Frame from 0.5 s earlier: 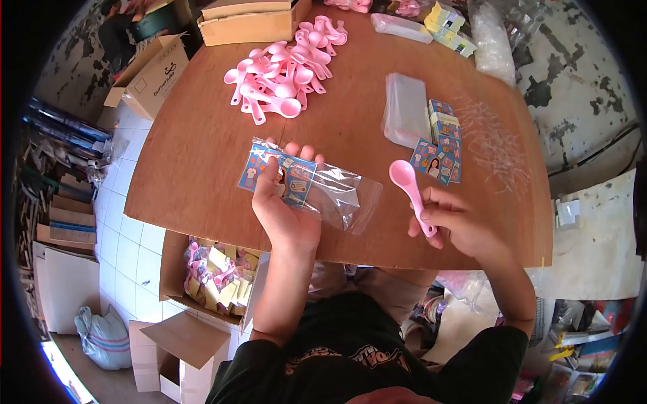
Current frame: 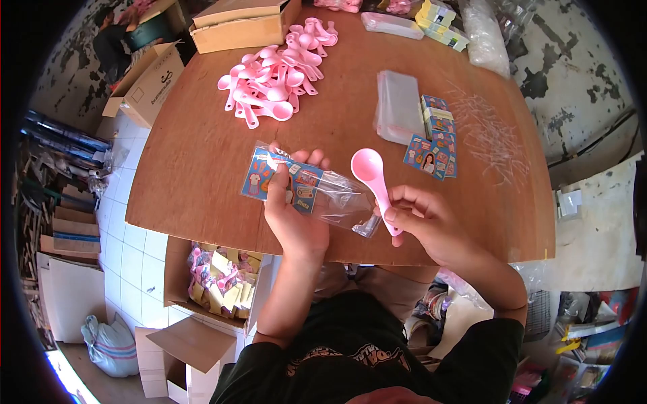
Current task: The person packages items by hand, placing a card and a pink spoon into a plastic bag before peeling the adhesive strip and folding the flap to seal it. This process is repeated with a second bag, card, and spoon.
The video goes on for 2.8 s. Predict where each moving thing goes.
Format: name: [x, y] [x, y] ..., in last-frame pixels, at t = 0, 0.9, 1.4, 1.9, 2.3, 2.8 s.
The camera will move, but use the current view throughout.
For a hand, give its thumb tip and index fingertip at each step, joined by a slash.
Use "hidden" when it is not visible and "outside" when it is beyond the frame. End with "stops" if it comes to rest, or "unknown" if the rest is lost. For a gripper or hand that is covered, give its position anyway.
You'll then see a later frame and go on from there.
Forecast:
pink plastic spoon: [377, 188] [365, 209] [348, 194] [414, 165] hidden hidden
clear plastic bag: [321, 194] [313, 190] [341, 193] [423, 154] [388, 186] [390, 213]
blue printed card with yellow back: [282, 180] [275, 176] [308, 178] [343, 199] [380, 221] [379, 248]
left hand: [279, 168]/[279, 146] [263, 162]/[268, 144] [306, 165]/[320, 151] [319, 172]/[307, 143] [375, 171]/[357, 129] [382, 188]/[390, 175]
right hand: [387, 212]/[377, 210] [399, 227]/[390, 200] [391, 209]/[382, 183] [441, 130]/[442, 128] [420, 159]/[427, 170] [414, 186]/[410, 172]

